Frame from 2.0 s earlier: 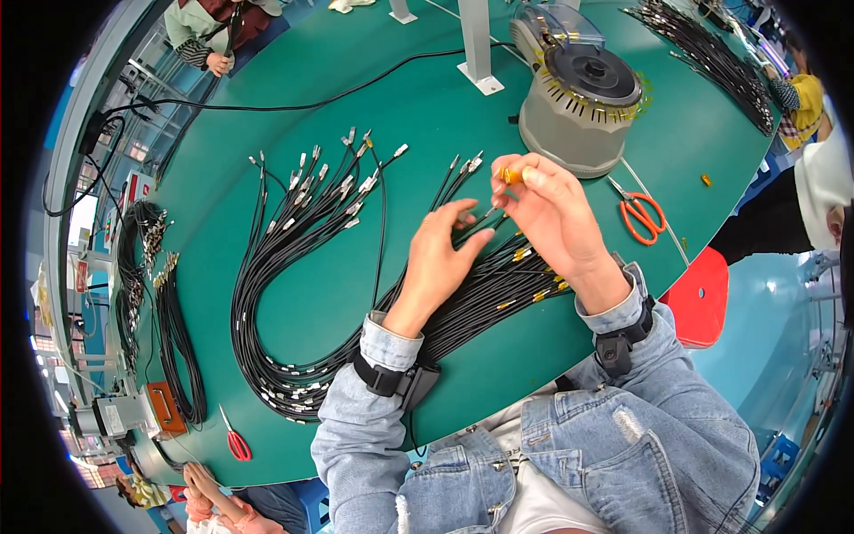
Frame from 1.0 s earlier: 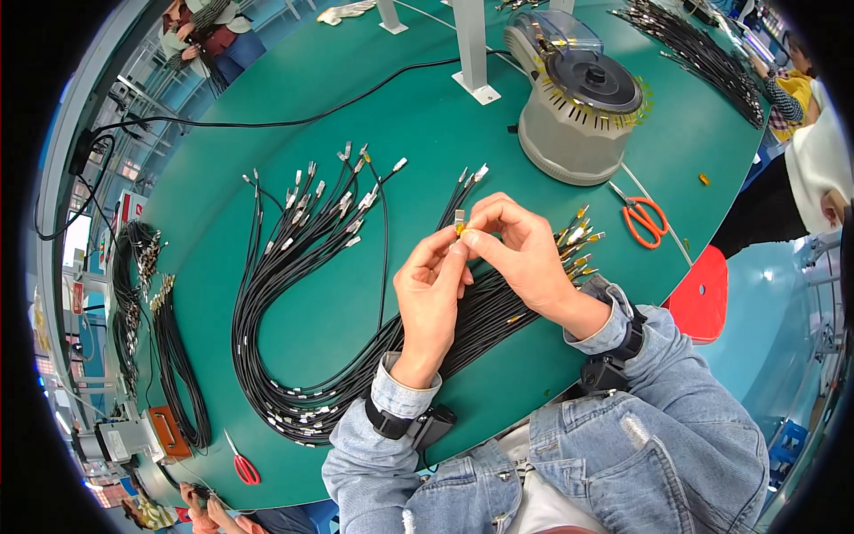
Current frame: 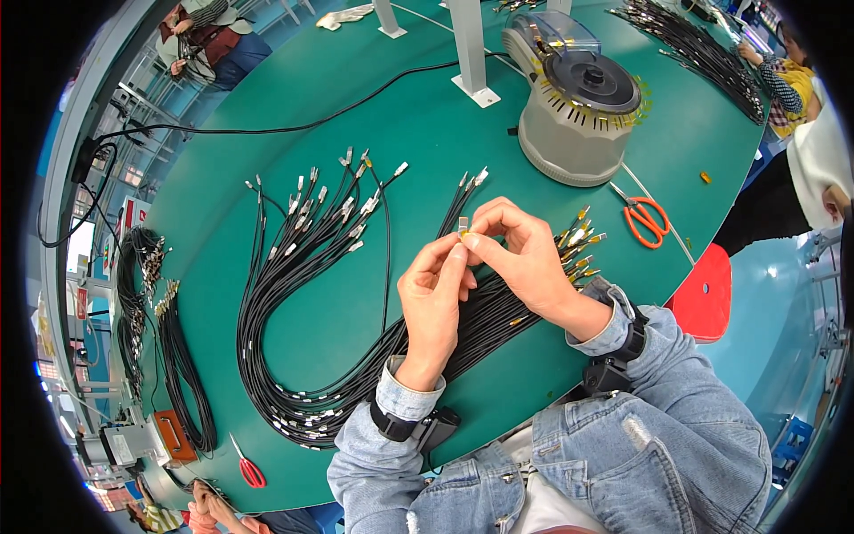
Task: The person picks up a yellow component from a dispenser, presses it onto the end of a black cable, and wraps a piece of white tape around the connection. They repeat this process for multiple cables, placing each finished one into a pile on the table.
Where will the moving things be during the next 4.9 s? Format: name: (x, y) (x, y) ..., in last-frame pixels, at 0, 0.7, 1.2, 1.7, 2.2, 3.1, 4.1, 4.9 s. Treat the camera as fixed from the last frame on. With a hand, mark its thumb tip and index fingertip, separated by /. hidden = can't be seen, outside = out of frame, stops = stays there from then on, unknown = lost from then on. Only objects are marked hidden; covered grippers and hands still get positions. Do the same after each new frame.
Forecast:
black cable with metal plug: (463, 230) (457, 249) (455, 246) (454, 257) (457, 238) (460, 241) stops
left hand: (460, 248)/(465, 235) (446, 242)/(462, 248) (442, 241)/(461, 251) (439, 239)/(458, 249) (451, 243)/(459, 245) (456, 248)/(456, 250) (448, 251)/(459, 257) (452, 255)/(459, 261)

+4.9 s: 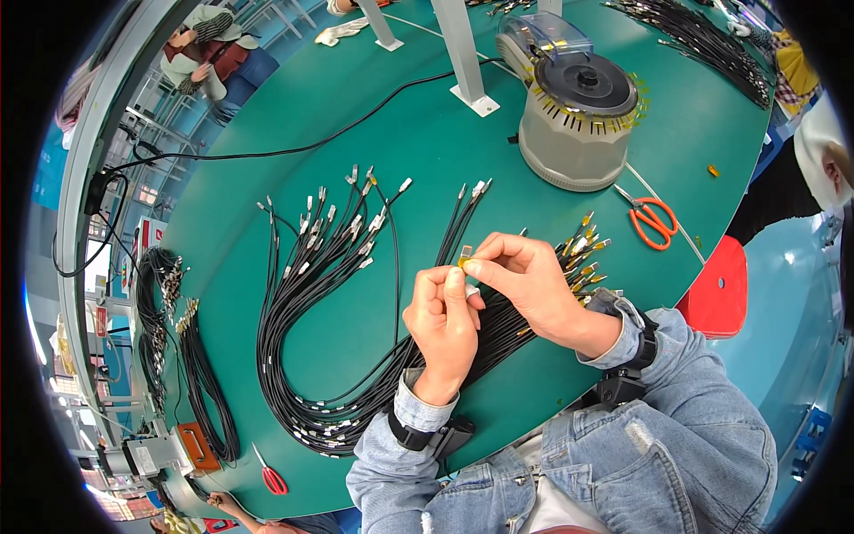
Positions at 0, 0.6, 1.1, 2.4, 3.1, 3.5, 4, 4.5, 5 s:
black cable with metal plug: (464, 259) (461, 258) (465, 263) (475, 260) (472, 251) (481, 262) (491, 275) stops
piece of yellow tape: (463, 263) (461, 262) (463, 263) (476, 257) (473, 248) (488, 253) (506, 258) stops
piece of yellow tape: hidden hidden hidden hidden hidden hidden (623, 76) (617, 114) (531, 221)
left hand: (453, 271)/(462, 277) (448, 269)/(467, 276) (453, 265)/(474, 280) (467, 265)/(481, 259) (478, 263)/(477, 256) (506, 296)/(504, 275) (451, 242)/(440, 229) (446, 237)/(435, 229) (469, 210)/(461, 208)
right hand: (472, 265)/(469, 270) (473, 265)/(466, 261) (476, 260)/(464, 261) (483, 250)/(467, 254) (484, 240)/(467, 241) (653, 65)/(644, 67) (622, 68)/(623, 74) (634, 109)/(623, 118) (547, 217)/(538, 228)

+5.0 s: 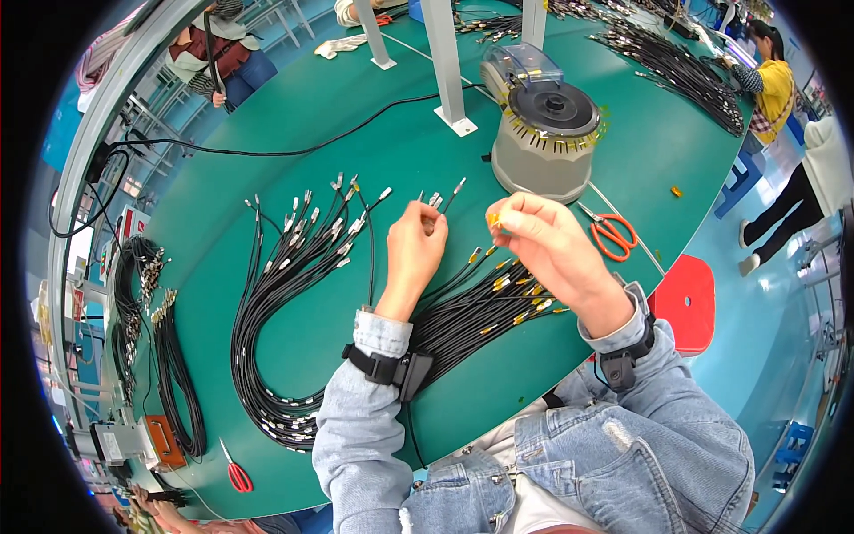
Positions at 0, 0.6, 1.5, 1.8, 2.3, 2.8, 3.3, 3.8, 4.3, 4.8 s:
black cable with metal plug: (420, 200) (430, 224) (437, 232) (440, 234) (437, 238) (428, 255) (434, 262) (436, 242) stops
piece of yellow tape: (495, 219) (439, 233) (437, 240) (440, 242) (439, 244) (434, 244) (439, 251) stops
left hand: (443, 218)/(436, 216) (431, 245)/(433, 224) unknown
right hand: (509, 216)/(502, 226) (446, 249)/(450, 240) (445, 248)/(452, 246) (445, 247)/(452, 245) (446, 249)/(450, 245) (451, 243)/(447, 243) (452, 252)/(453, 255) stops

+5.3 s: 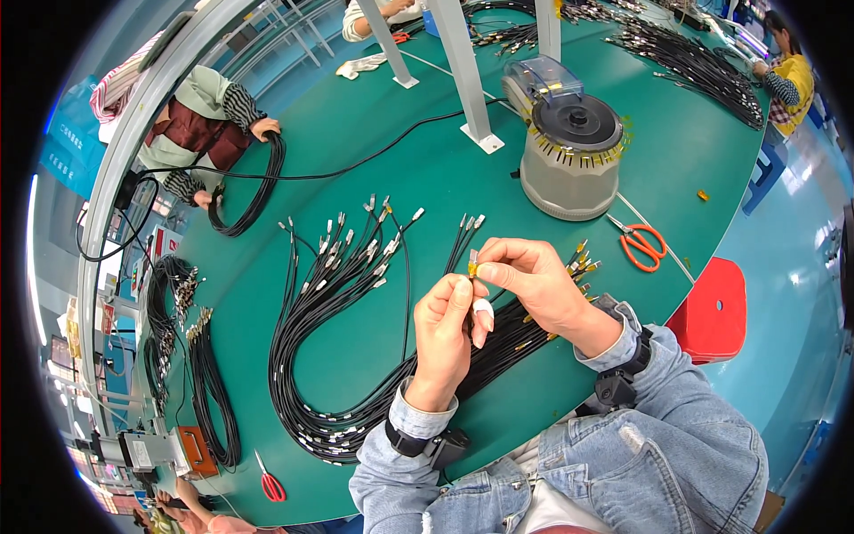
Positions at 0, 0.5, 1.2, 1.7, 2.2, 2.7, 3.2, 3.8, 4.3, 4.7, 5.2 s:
black cable with metal plug: (472, 271) (477, 280) (522, 274) (522, 274) (522, 274) (522, 274) (522, 274) hidden hidden hidden hidden
black cable with metal plug: hidden hidden (455, 237) (455, 237) (460, 230) (467, 223) (474, 215) (489, 238) (496, 246) (496, 245) (499, 253)
piece of yellow tape: (472, 268) (476, 279) (538, 260) (538, 260) (538, 260) (538, 260) (538, 260) hidden hidden hidden hidden
piece of yellow tape: hidden hidden hidden (618, 117) (608, 111) (520, 235) (511, 237) (501, 247) (500, 249) (521, 213) (510, 226)
left hand: (461, 280)/(482, 292) (462, 281)/(486, 305) (504, 279)/(503, 267) (489, 278)/(486, 270) (449, 255)/(439, 255) (459, 253)/(452, 252) (465, 235)/(465, 234) (484, 250)/(491, 243) (491, 261)/(498, 250) (491, 262)/(486, 246) (495, 263)/(494, 249)
right hand: (484, 273)/(482, 279) (484, 274)/(476, 280) (618, 154)/(604, 153) (617, 113)/(619, 120) (618, 108)/(612, 117) (532, 230)/(532, 239) (520, 229)/(518, 239) (507, 253)/(510, 251) (507, 258)/(511, 254) (514, 245)/(522, 220) (506, 252)/(515, 225)

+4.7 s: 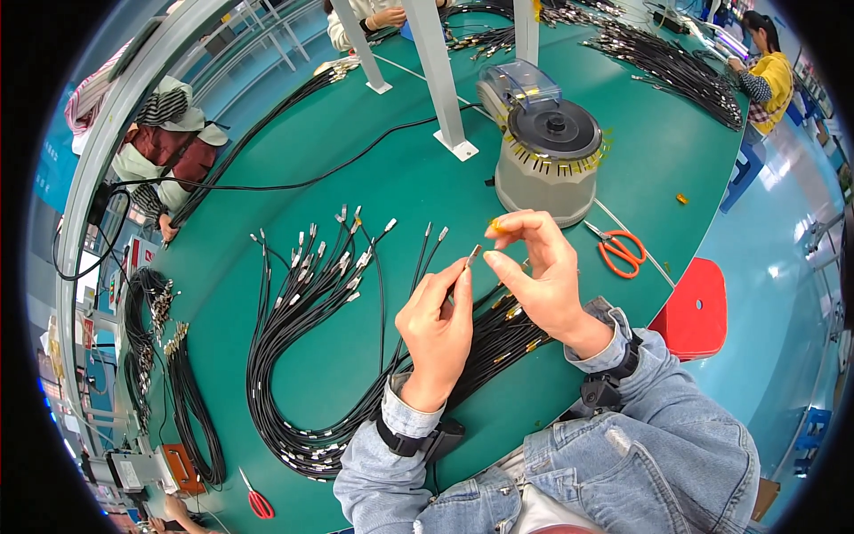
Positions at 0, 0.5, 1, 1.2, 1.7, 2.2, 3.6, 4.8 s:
piece of yellow tape: (496, 226) (486, 239) (487, 237) (486, 240) (488, 237) (468, 264) (469, 267) (467, 271)
right hand: (490, 259)/(498, 234) (482, 266)/(490, 239) (485, 261)/(492, 241) (487, 260)/(492, 242) (488, 259)/(492, 239) (476, 275)/(478, 269) (478, 273)/(482, 271) (477, 277)/(481, 278)

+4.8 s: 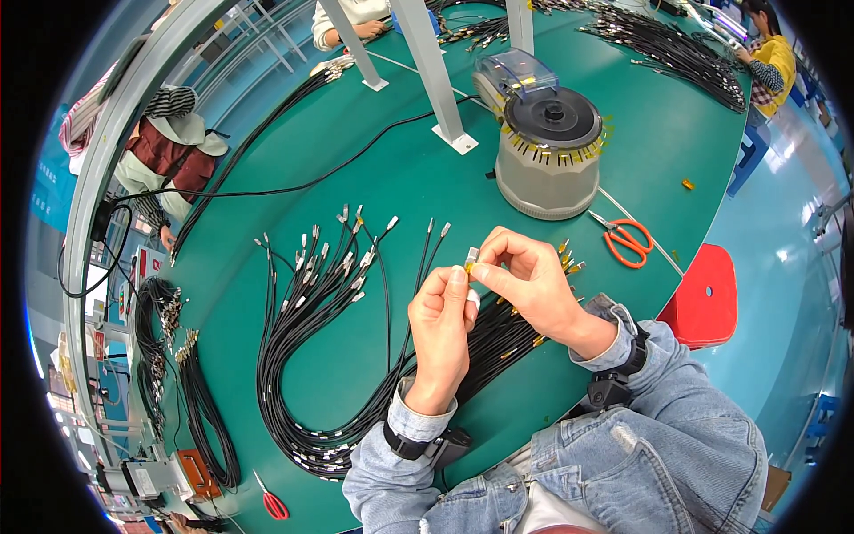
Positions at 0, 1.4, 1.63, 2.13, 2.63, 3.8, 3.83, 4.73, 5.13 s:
black cable with metal plug: (471, 262) (462, 262) (465, 262) (468, 262) (474, 271) (492, 260) stops
black cable with metal plug: (427, 243) (427, 243) (427, 243) (427, 243) (427, 243) (427, 243) (427, 243) (420, 241) (403, 227)
piece of yellow tape: (470, 267) (462, 262) (465, 262) (467, 266) (475, 268) (500, 244) (500, 244) (500, 244) hidden
piece of yellow tape: hidden hidden hidden hidden hidden hidden hidden (534, 220) (501, 242)
left hand: (454, 269)/(471, 280) (457, 269)/(464, 277) (460, 272)/(465, 276) (459, 277)/(472, 281) (460, 276)/(486, 287) (467, 275)/(457, 257) (458, 272)/(447, 255) (420, 263)/(411, 262) (409, 248)/(409, 244)
right hand: (478, 274)/(482, 275) (480, 270)/(479, 272) (482, 269)/(479, 272) (480, 271)/(479, 272) (480, 269)/(477, 270) (614, 102)/(611, 107) (610, 104)/(608, 110) (547, 215)/(541, 222) (512, 240)/(511, 249)

